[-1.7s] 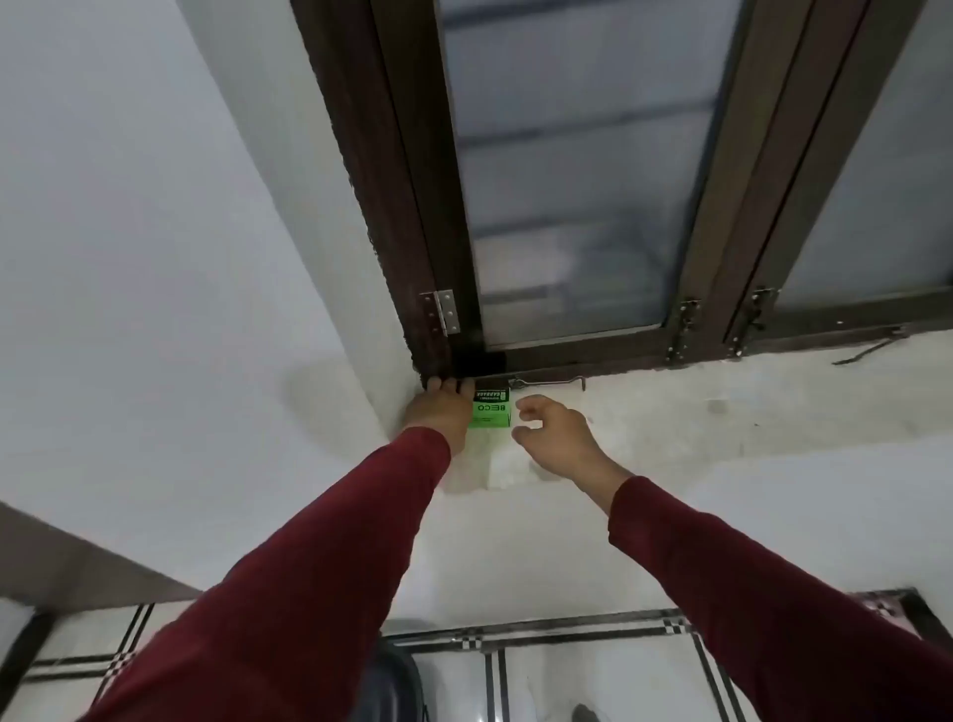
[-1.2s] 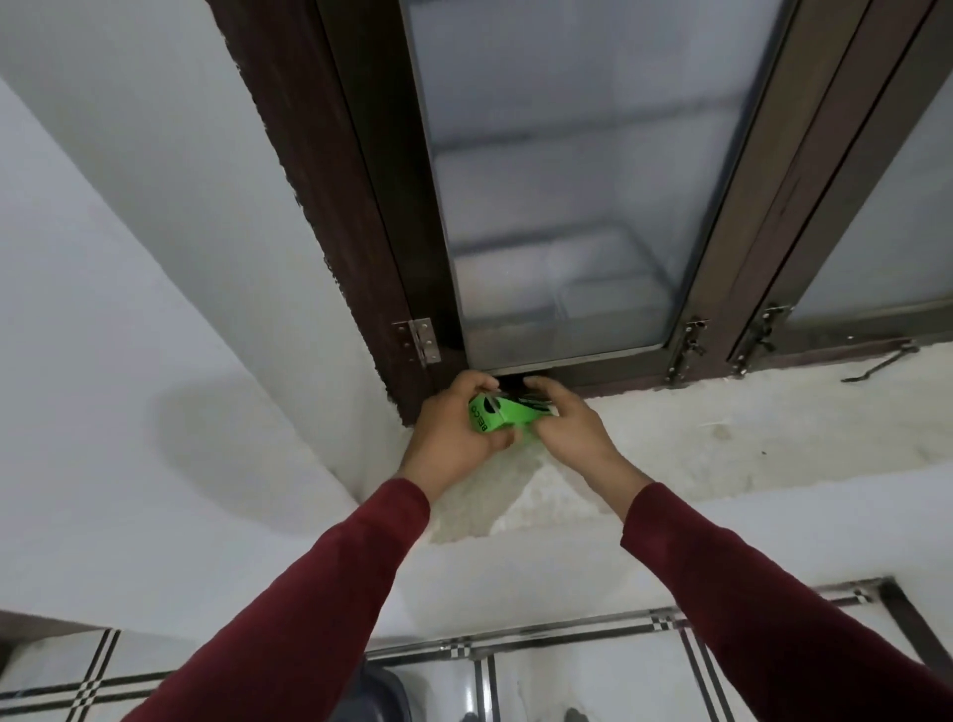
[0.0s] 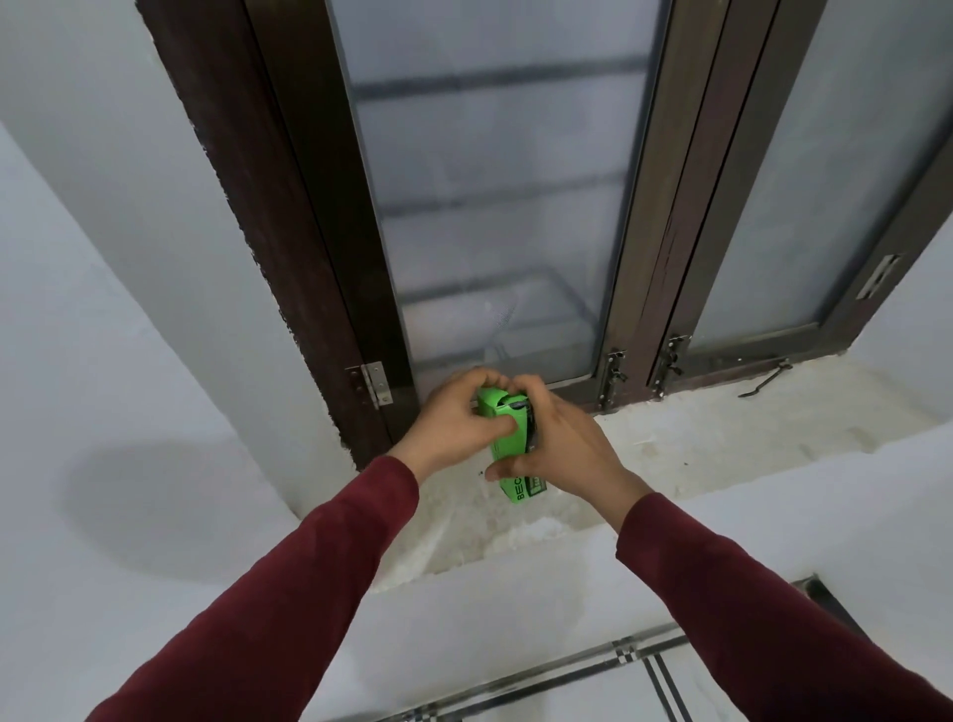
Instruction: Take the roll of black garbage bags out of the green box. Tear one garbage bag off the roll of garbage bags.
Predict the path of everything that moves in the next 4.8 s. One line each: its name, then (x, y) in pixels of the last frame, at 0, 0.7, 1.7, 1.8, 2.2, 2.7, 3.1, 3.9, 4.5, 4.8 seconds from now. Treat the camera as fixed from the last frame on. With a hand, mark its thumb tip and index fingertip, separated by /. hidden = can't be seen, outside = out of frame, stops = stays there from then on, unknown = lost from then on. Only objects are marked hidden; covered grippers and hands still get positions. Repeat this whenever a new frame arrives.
green garbage bag box: (514, 444) (507, 421) (496, 454) (422, 457) stops
roll of black garbage bags: hidden (518, 434) (559, 430) (543, 429) (497, 456) (492, 458) (511, 445) (504, 447) stops
black garbage bag: hidden hidden hidden hidden hidden (536, 449) (565, 459) stops
left hand: (512, 419)/(513, 387) (515, 461)/(515, 385) (469, 469)/(475, 414) (511, 438)/(496, 428) (500, 434)/(518, 444) (512, 442)/(521, 442) (526, 434)/(535, 438) (523, 428)/(538, 429) stops
right hand: (486, 476)/(509, 397) (512, 408)/(538, 428) (561, 431)/(558, 437) (541, 435)/(540, 442) (535, 458)/(540, 439) (543, 436)/(558, 421) (541, 415)/(550, 433) (551, 425)/(579, 419) (580, 423)/(575, 423) (554, 431)/(586, 445)

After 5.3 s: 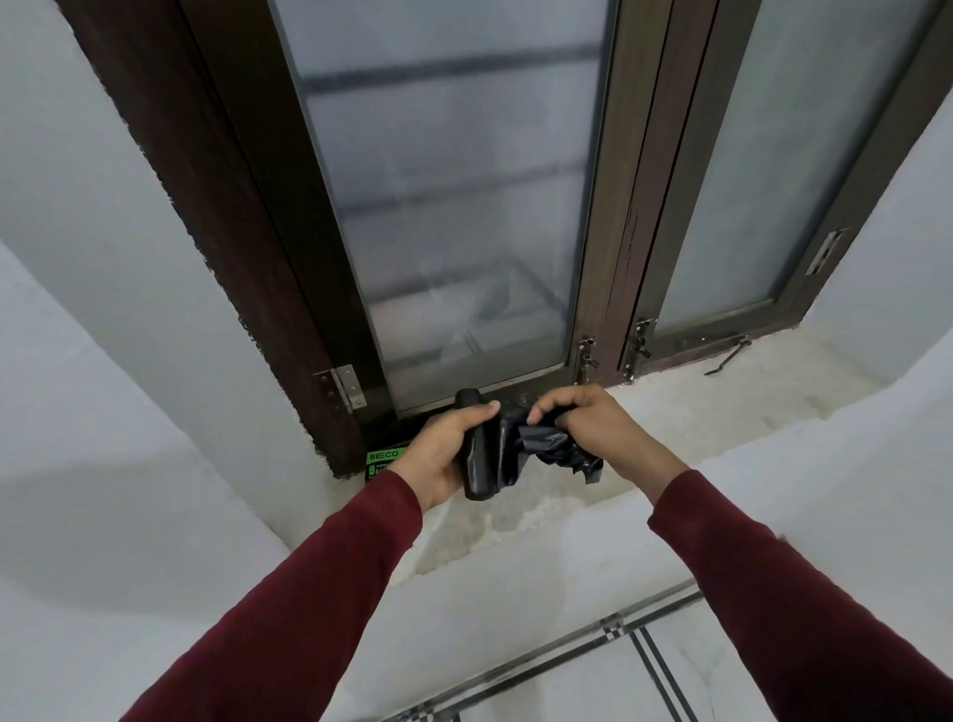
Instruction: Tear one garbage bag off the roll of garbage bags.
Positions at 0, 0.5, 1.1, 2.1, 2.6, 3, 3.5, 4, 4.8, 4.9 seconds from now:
roll of black garbage bags: (476, 445) (471, 450) (469, 451) (477, 445) (463, 431) (493, 430) (497, 421) (502, 413) (478, 398) (490, 388)
black garbage bag: (552, 445) (543, 461) (547, 459) (543, 458) (566, 461) (561, 424) (563, 431) (557, 474) stops
left hand: (503, 412)/(506, 422) (501, 428)/(503, 425) (486, 410)/(503, 420) (498, 409)/(495, 409) (488, 391)/(489, 401) (483, 396)/(473, 386) (471, 398)/(467, 395) (480, 393)/(478, 389) (467, 375)/(469, 373) (452, 384)/(449, 386)
right hand: (573, 430)/(531, 420) (512, 422)/(533, 419) (531, 427)/(529, 432) (540, 417)/(535, 424) (555, 413)/(557, 418) (571, 422)/(550, 405) (578, 405)/(549, 400) (515, 414)/(513, 397) (475, 413)/(473, 383) (483, 399)/(487, 379)

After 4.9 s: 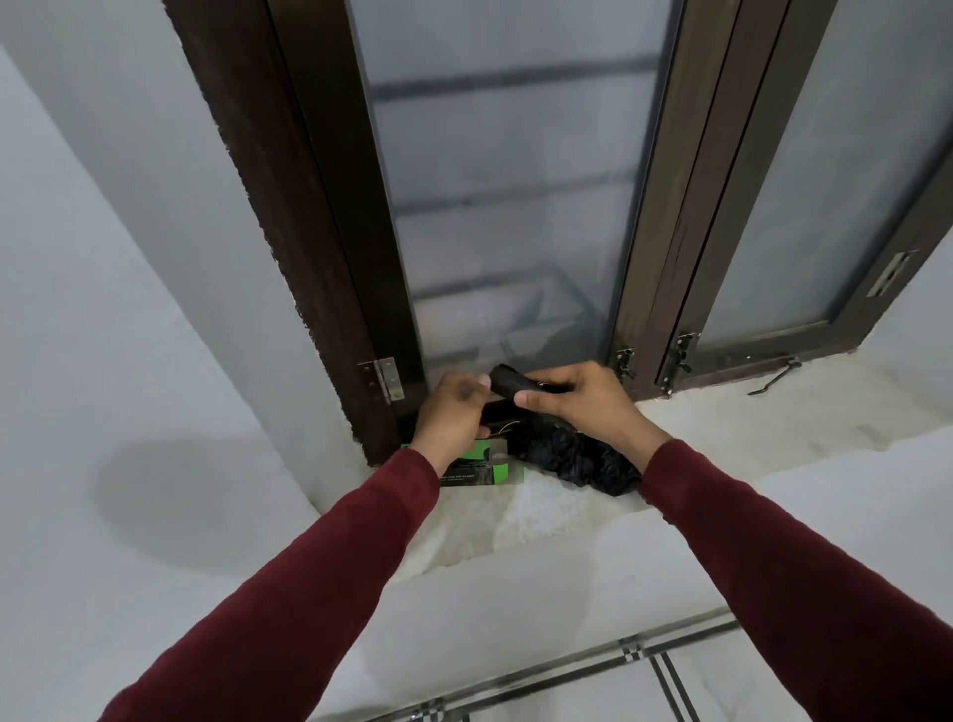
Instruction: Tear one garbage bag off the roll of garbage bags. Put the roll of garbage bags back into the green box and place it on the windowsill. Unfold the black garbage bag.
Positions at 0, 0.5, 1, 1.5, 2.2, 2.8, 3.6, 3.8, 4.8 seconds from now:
green garbage bag box: (466, 466) (417, 459) (449, 450) (438, 441) (445, 427) (452, 422) (460, 460) (453, 465) (381, 582)
roll of black garbage bags: (524, 389) (552, 422) (476, 420) (453, 419) hidden hidden hidden hidden hidden
left hand: (487, 382)/(484, 384) (497, 447)/(488, 449) (479, 447)/(460, 401) (473, 461)/(440, 396) (463, 444)/(456, 408) (481, 443)/(460, 403) (439, 416)/(408, 429) (414, 466)/(402, 464) outside
right hand: (517, 399)/(522, 380) (534, 413)/(548, 413) (482, 418)/(482, 397) (487, 398)/(481, 377) (468, 379)/(470, 384) (459, 419)/(468, 403) (467, 452)/(480, 443) (469, 461)/(484, 443) outside

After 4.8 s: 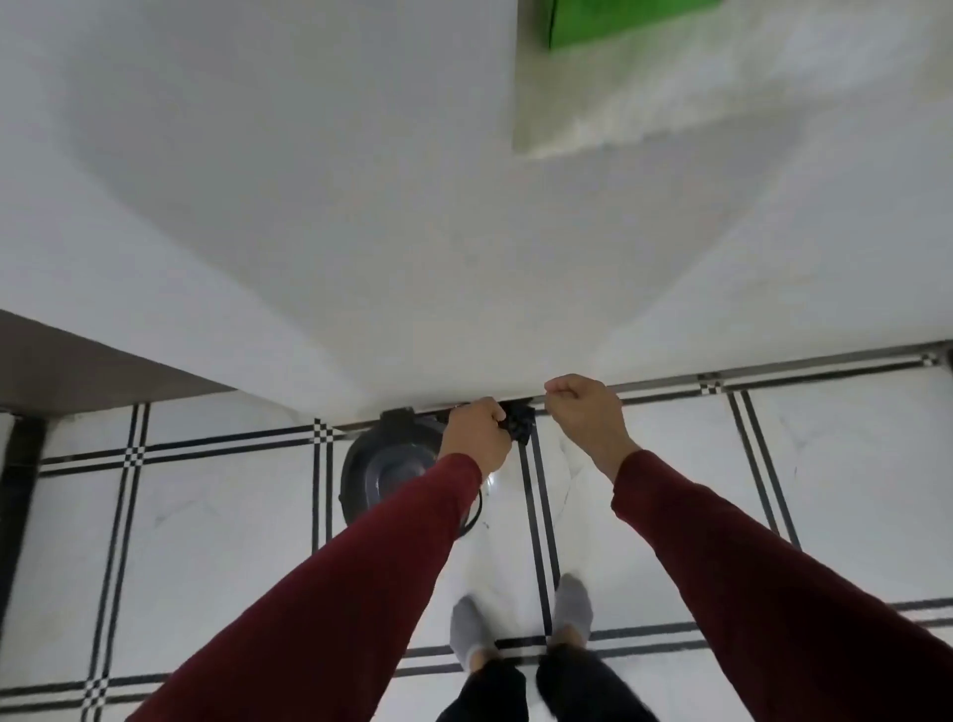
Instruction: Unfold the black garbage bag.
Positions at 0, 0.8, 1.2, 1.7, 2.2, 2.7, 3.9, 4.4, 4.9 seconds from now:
black garbage bag: (515, 421) (503, 453) (554, 415) outside hidden hidden hidden hidden hidden
left hand: (495, 435)/(502, 424) (534, 429)/(537, 432) (536, 382)/(532, 381) (335, 548)/(401, 547) unknown
right hand: (552, 400)/(538, 390) (563, 446)/(564, 430) (562, 421)/(559, 415) (359, 692)/(508, 470) unknown

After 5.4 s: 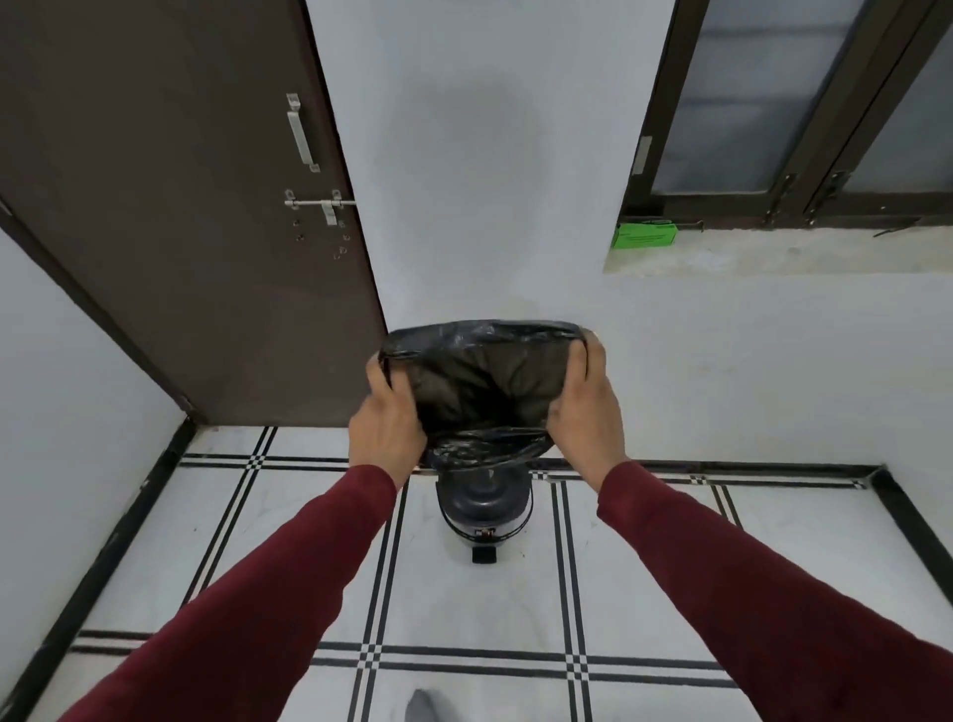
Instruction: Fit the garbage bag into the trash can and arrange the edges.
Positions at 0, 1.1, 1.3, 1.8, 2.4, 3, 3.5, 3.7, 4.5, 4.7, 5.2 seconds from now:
black garbage bag: (484, 393) (436, 420) (443, 420) (469, 444) (490, 461) (484, 469) (477, 487) (476, 473) stops
left hand: (403, 429)/(398, 368) (388, 415)/(389, 378) (396, 421)/(398, 384) (429, 457)/(434, 427) (456, 470)/(459, 442) (448, 475)/(457, 447) (442, 492)/(445, 457) (436, 472)/(444, 447) (446, 464)/(457, 455) (433, 473)/(438, 462) (435, 485)/(439, 485)
right hand: (567, 408)/(573, 347) (490, 392)/(487, 404) (483, 415)/(498, 397) (518, 431)/(519, 432) (512, 447)/(525, 442) (511, 469)/(519, 458) (517, 490)/(515, 480) (519, 468)/(519, 453) (527, 462)/(524, 459) (533, 466)/(525, 463) (524, 472)/(530, 474)

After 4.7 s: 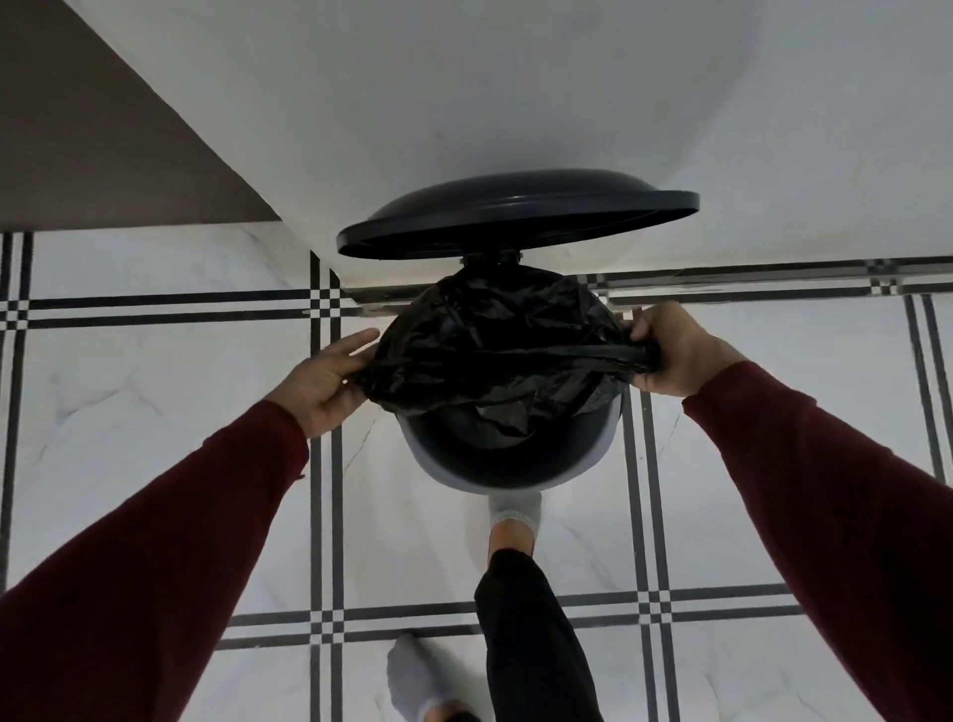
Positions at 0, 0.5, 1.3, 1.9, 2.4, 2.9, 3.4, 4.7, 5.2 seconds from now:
black garbage bag: (503, 351) (501, 357) (500, 365) (496, 370) (495, 377) (503, 382) (500, 379) (514, 368) (517, 369)
left hand: (374, 367)/(384, 335) (384, 406)/(395, 404) (376, 412)/(381, 423) (395, 427)/(404, 417) (417, 448)/(416, 425) (441, 492)/(446, 483) (424, 444)/(434, 442) (426, 375)/(404, 345) (429, 377)/(403, 347)
right hand: (640, 342)/(615, 331) (621, 365)/(635, 366) (622, 416)/(632, 411) (609, 455)/(607, 422) (611, 466)/(619, 437) (606, 449)/(604, 442) (598, 433)/(598, 423) (482, 381)/(487, 375) (497, 390)/(500, 384)

